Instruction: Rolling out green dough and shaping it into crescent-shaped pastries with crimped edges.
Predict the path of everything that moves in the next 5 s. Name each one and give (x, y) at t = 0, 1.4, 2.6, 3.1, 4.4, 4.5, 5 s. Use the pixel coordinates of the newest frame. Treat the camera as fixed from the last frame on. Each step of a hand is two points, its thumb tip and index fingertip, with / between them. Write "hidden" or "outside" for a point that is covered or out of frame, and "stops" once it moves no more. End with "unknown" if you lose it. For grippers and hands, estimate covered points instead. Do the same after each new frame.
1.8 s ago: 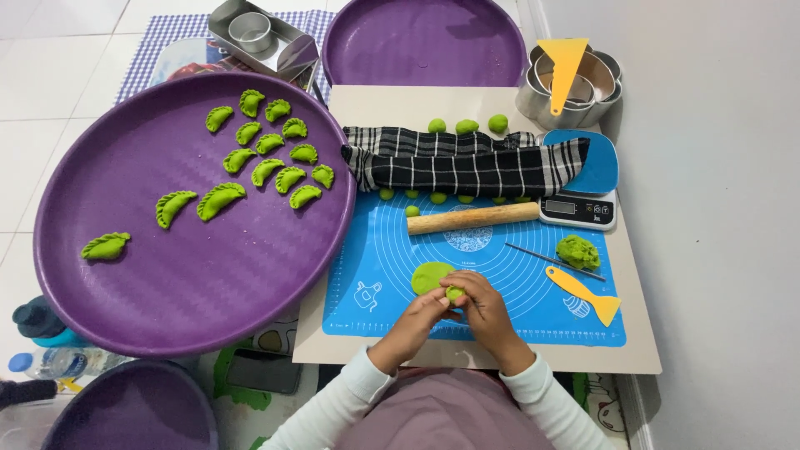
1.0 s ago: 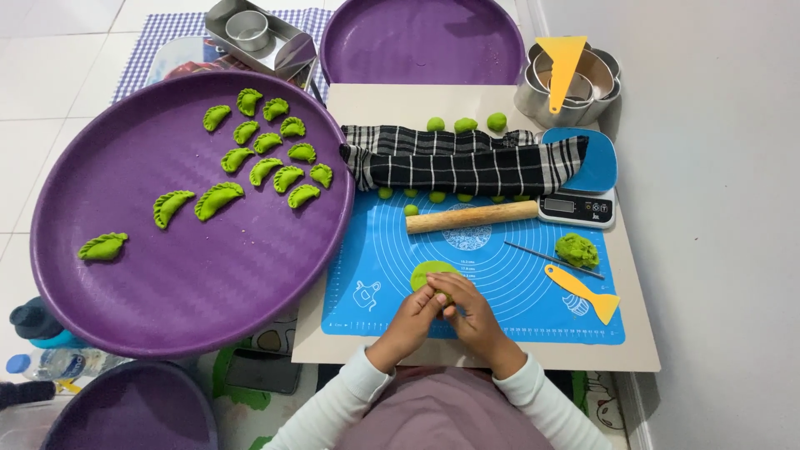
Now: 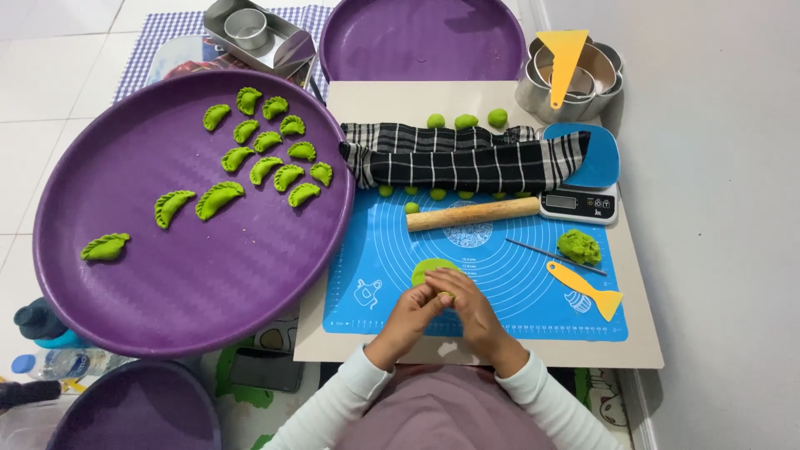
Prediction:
small green dough lump: (446, 296) (441, 301) hidden (452, 294) (446, 284) (446, 282) (438, 269)
left hand: (455, 294)/(457, 297) (440, 286)/(454, 291) (443, 288)/(444, 304) (444, 288)/(462, 303) (441, 290)/(458, 284) (440, 294)/(454, 283) (445, 269)/(452, 271)
right hand: (460, 296)/(425, 278) (427, 310)/(423, 270) (442, 307)/(424, 271) (451, 290)/(436, 283) (451, 282)/(435, 276) (451, 275)/(433, 276) (446, 263)/(424, 240)

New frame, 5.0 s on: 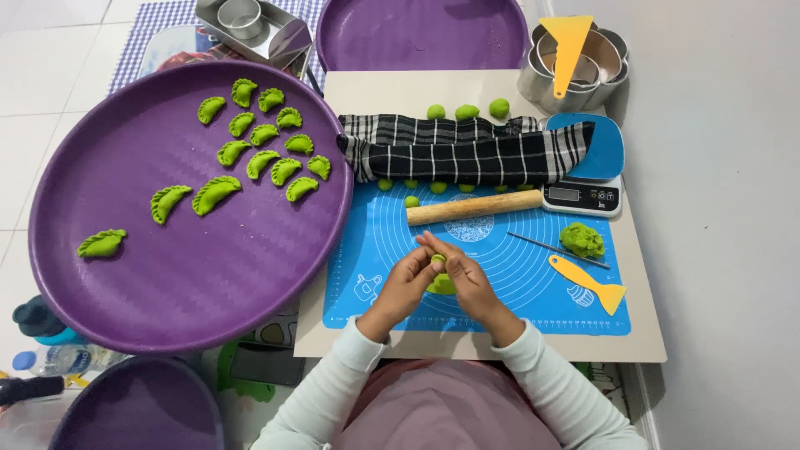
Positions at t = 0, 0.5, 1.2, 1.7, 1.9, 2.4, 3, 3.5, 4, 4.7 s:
small green dough lump: (438, 260) (443, 263) (440, 276) (443, 273) (436, 277) (445, 277) (444, 275) stops
left hand: (445, 260)/(451, 262) (433, 261)/(450, 260) (436, 269)/(450, 275) (444, 277)/(453, 280) (442, 277)/(445, 278) (442, 278)/(460, 281) (443, 288)/(447, 282) (442, 276)/(458, 268) (437, 278)/(442, 290) (443, 281)/(457, 270)
right hand: (446, 254)/(422, 231) (437, 258)/(423, 255) (437, 280)/(428, 259) (454, 275)/(429, 264) (432, 297)/(419, 263) (448, 285)/(431, 269) (440, 297)/(417, 264) (443, 273)/(429, 260) (436, 291)/(422, 261) (444, 270)/(432, 255)

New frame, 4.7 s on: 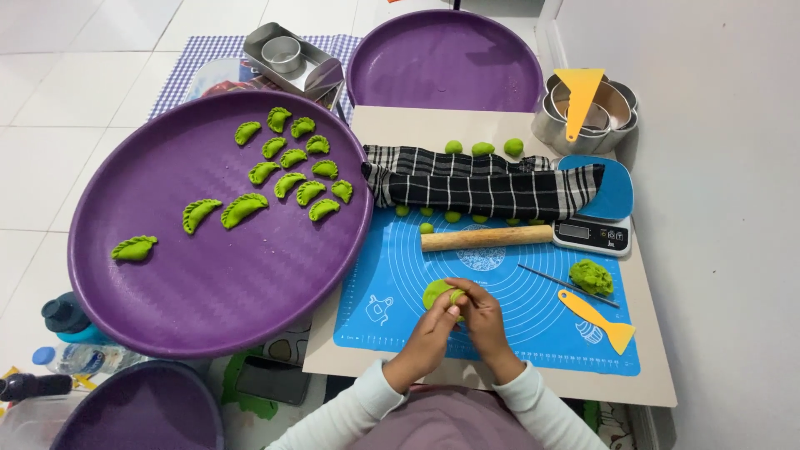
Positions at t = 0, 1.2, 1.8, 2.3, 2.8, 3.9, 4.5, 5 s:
small green dough lump: (456, 296) (454, 305) (459, 307) (453, 315) (466, 295) (456, 305) hidden hidden
green dough wrapper: (441, 296) (441, 296) (441, 296) (441, 296) (441, 296) (452, 298) (465, 298) (468, 294)
left hand: (456, 307)/(470, 298) (465, 305)/(471, 302) (460, 306)/(474, 298) (463, 302)/(466, 303) (464, 301)/(470, 297) (436, 299)/(429, 298) (464, 298)/(460, 298) (467, 293)/(468, 298)
right hand: (458, 297)/(446, 282) (468, 318)/(441, 286) (469, 305)/(451, 296) (459, 322)/(440, 285) (462, 293)/(458, 282) (454, 306)/(454, 295) (465, 303)/(462, 290) (466, 306)/(463, 293)

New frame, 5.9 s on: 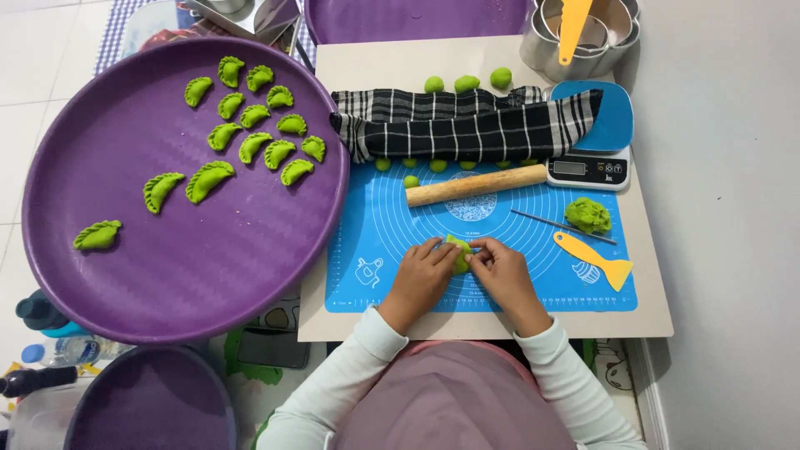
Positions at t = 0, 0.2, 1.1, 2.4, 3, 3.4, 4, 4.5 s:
green dough wrapper: (458, 255) (455, 255) (454, 261) (454, 266) (452, 268) (454, 271) stops
left hand: (451, 264)/(459, 251) (450, 262)/(456, 248) (464, 268)/(459, 248) (470, 310)/(450, 263) (463, 308)/(451, 275) (476, 318)/(474, 286) (476, 317)/(473, 281) (473, 313)/(472, 284)
right hand: (470, 260)/(468, 248) (466, 260)/(465, 246) (468, 253)/(462, 244) (481, 244)/(454, 226) (484, 255)/(460, 232) (477, 262)/(466, 250) (477, 273)/(471, 262) (474, 284)/(468, 273)

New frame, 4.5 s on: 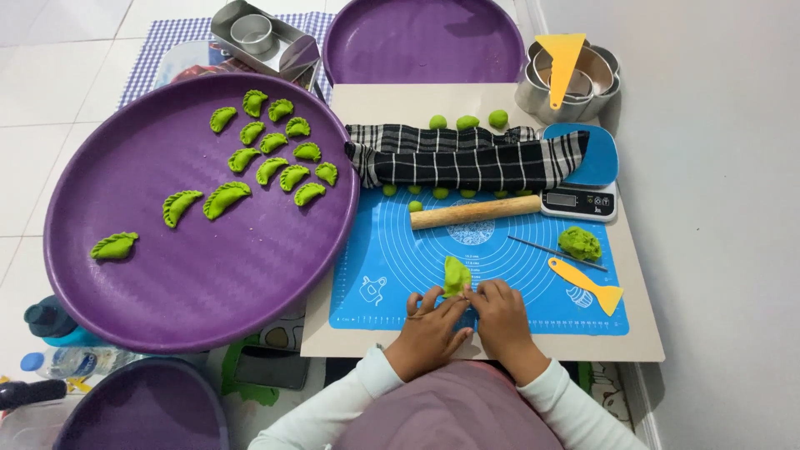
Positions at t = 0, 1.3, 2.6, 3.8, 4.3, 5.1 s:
left hand: (470, 328)/(468, 301) (464, 325)/(456, 295) (462, 280)/(445, 256) (451, 267)/(450, 258) (458, 272)/(458, 269) (473, 292)/(473, 266)
right hand: (470, 303)/(465, 292) (481, 273)/(465, 260) (463, 269)/(462, 258) (453, 259)/(454, 259) (463, 276)/(463, 275) (470, 271)/(470, 273)

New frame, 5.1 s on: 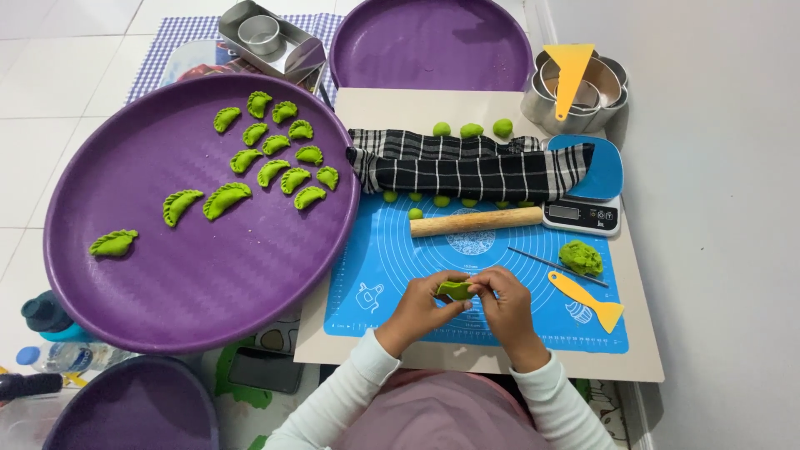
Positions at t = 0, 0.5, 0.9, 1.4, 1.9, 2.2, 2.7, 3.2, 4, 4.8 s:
left hand: (471, 304)/(472, 277) (468, 296)/(470, 273) (462, 290)/(461, 269) (463, 291)/(461, 265) (462, 288)/(459, 264) (464, 292)/(461, 259) (461, 285)/(457, 266) (452, 285)/(440, 251) (460, 286)/(455, 262) (460, 295)/(455, 274)
right hand: (469, 282)/(469, 284) (469, 275)/(470, 273) (470, 276)/(471, 249) (472, 270)/(467, 277) (474, 270)/(469, 281) (467, 270)/(462, 261) (471, 263)/(460, 264) (454, 267)/(453, 269) (462, 263)/(459, 264) (442, 266)/(445, 270)

